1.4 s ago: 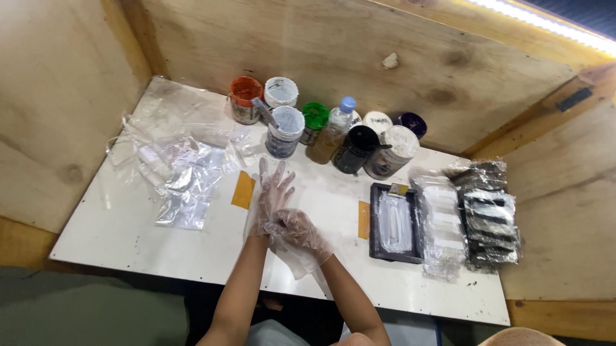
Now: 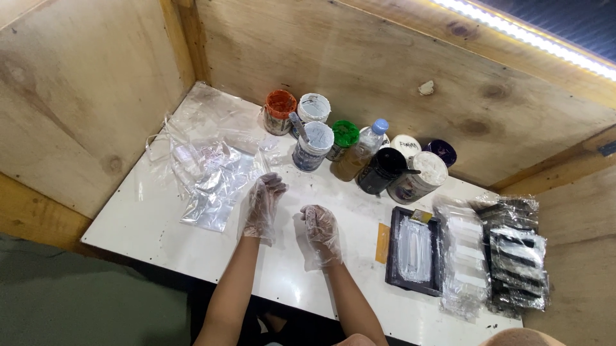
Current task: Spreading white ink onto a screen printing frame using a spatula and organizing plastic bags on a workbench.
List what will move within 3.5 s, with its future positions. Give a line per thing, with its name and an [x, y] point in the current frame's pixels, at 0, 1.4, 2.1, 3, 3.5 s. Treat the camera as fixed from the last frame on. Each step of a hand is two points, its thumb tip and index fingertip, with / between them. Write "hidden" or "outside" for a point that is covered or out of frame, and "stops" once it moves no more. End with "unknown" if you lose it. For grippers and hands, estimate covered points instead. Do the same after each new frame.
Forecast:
small clear plastic bag: hidden hidden [229, 176] [312, 201] [324, 200]
left hand: [262, 178]/[273, 174] [278, 179]/[281, 178] [248, 184]/[238, 181] [312, 197]/[306, 197] [323, 213]/[312, 189]
right hand: [308, 209]/[300, 210] [304, 209]/[295, 210] [317, 209]/[308, 210] [307, 210]/[325, 190] [336, 210]/[340, 191]

